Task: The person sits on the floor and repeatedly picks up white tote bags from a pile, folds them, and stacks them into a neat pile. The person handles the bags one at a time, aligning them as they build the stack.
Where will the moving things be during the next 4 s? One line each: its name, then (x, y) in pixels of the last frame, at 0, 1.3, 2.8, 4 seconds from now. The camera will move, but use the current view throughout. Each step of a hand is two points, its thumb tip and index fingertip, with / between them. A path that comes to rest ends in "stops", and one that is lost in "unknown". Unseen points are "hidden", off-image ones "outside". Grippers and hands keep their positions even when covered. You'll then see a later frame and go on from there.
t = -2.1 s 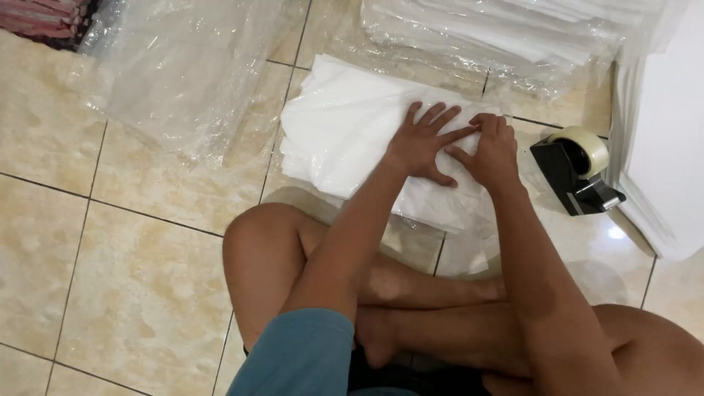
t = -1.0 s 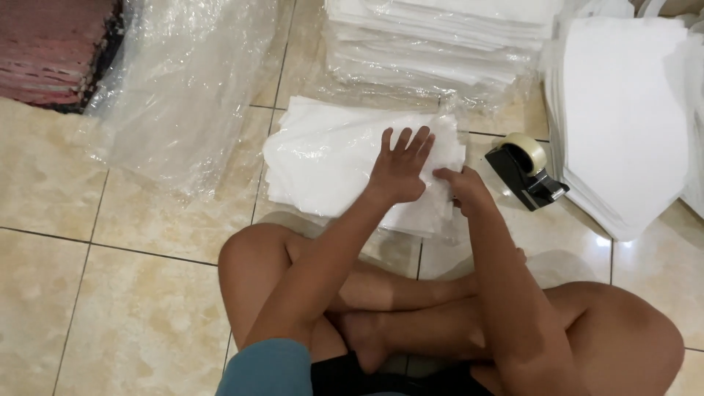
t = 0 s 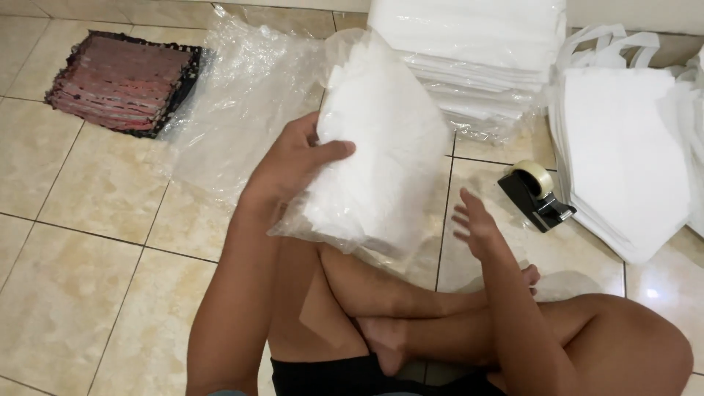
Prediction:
plastic-wrapped pack of white bags: (374, 148) hidden (470, 35) (470, 35)
clear plastic sleeve: (244, 110) (244, 110) (248, 121) (219, 100)
right hand: (466, 189)/(468, 198) outside (476, 239)/(475, 221) (521, 205)/(529, 191)

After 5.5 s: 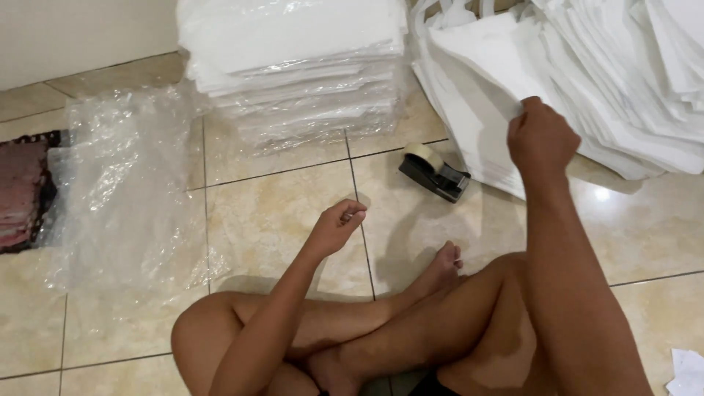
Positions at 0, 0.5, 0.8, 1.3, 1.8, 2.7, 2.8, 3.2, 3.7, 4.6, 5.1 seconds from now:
black tape dispenser: (433, 174) (433, 174) (433, 174) (433, 174) (433, 174) (433, 174) (433, 174) (428, 180) (446, 169) stops
white tote bag: (495, 66) (445, 108) (411, 137) (346, 191) (342, 208) (338, 224) stops
white tote bag: hidden (488, 113) (488, 113) (488, 113) (488, 113) (488, 113) (488, 113) (488, 113) (488, 113) (489, 99) (504, 84)
left hand: (362, 213)/(366, 212) (279, 208)/(289, 201) (235, 195)/(273, 192) (207, 231)/(229, 216) (257, 221)/(280, 215) (272, 255)/(262, 250) (272, 255)/(262, 250) (280, 254)/(265, 250) (280, 252)/(265, 247) (276, 243)/(265, 241) (262, 227)/(259, 227)

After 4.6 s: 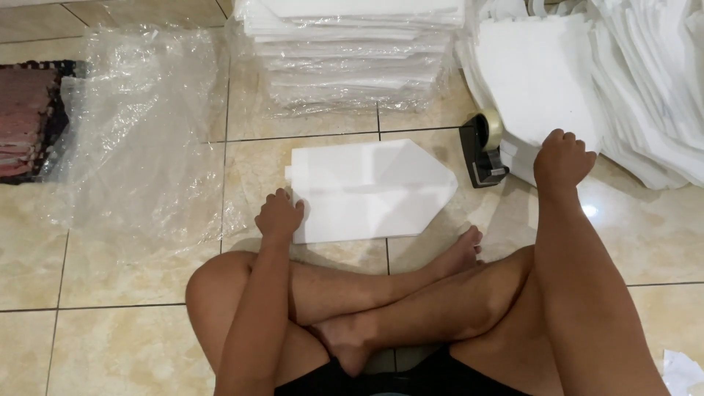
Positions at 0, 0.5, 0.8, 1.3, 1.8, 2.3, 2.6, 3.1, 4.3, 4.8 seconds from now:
white tote bag: (537, 82) (574, 60) (505, 115) (402, 199) (362, 195) (367, 195) stops
white tote bag: hidden (522, 106) (522, 106) (522, 106) (522, 106) (522, 106) (522, 106) (522, 106) (630, 43) outside
left hand: (300, 201)/(287, 199) (293, 181)/(287, 183) (287, 168)/(292, 173) (334, 197)/(333, 191) (300, 180)/(298, 169) (302, 192)/(291, 182) (301, 195)/(279, 190) (331, 175)/(315, 167) (559, 111)/(551, 116) (456, 39)/(486, 61)
right hand: (557, 161)/(554, 154) (677, 88)/(664, 80) unknown

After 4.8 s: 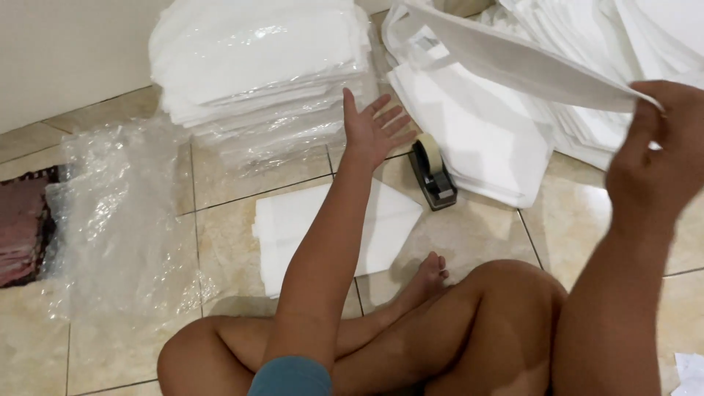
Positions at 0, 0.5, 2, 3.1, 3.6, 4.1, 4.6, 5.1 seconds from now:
white tote bag: (528, 64) (429, 226) (287, 231) (315, 242) (320, 235) stops
left hand: (345, 89)/(390, 97) (347, 195)/(346, 183) (218, 240)/(220, 210) (212, 215)/(222, 211) (265, 244)/(246, 232) (300, 249)/(295, 227) (300, 251)/(294, 229) (296, 230)/(297, 215)
right hand: (654, 106)/(638, 87) (542, 150)/(535, 142) (416, 191)/(386, 157) (394, 195)/(404, 184) (403, 201)/(403, 190) (404, 204)/(404, 191) (409, 205)/(408, 190) (437, 155)/(441, 144)

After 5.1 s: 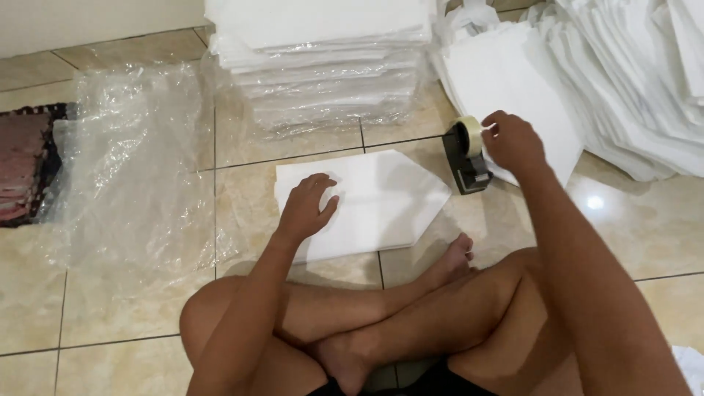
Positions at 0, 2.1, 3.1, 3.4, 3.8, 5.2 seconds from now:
white tote bag: (517, 97) (452, 163) (356, 204) (353, 206) (351, 205) (366, 203)
white tote bag: hidden hidden (511, 110) (511, 110) (511, 110) (525, 81)
left hand: (337, 198)/(336, 184) (313, 195)/(351, 189) (281, 201)/(273, 201) (294, 206)/(266, 197) (294, 203)/(267, 194) (506, 129)/(499, 122)
right hand: (485, 140)/(488, 129) (560, 137)/(556, 116) (431, 177)/(426, 164) (421, 193)/(420, 170) (416, 189)/(417, 167) (536, 146)/(531, 144)

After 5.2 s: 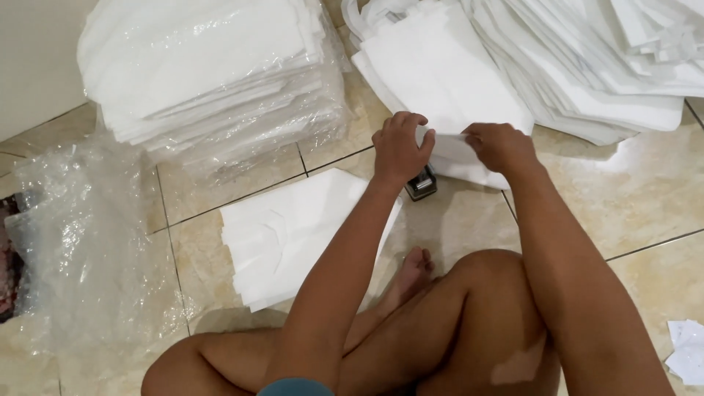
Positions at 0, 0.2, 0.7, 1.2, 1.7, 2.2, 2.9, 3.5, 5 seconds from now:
white tote bag: (440, 75) (446, 53) (387, 129) (319, 218) (284, 250) (296, 243) (297, 242) (294, 252) (294, 252)
white tote bag: hidden (385, 132) (385, 132) (385, 132) (385, 132) (385, 132) (385, 132) (422, 100) hidden
left hand: (430, 132)/(424, 124) (392, 136)/(391, 125) (267, 187)/(275, 176) (183, 265)/(189, 259) (221, 258)/(214, 247) (245, 254)/(225, 238) (269, 255)/(253, 233) (332, 221)/(324, 205) (285, 215)/(289, 201)
right hand: (472, 139)/(469, 136) (525, 102)/(511, 81) unknown

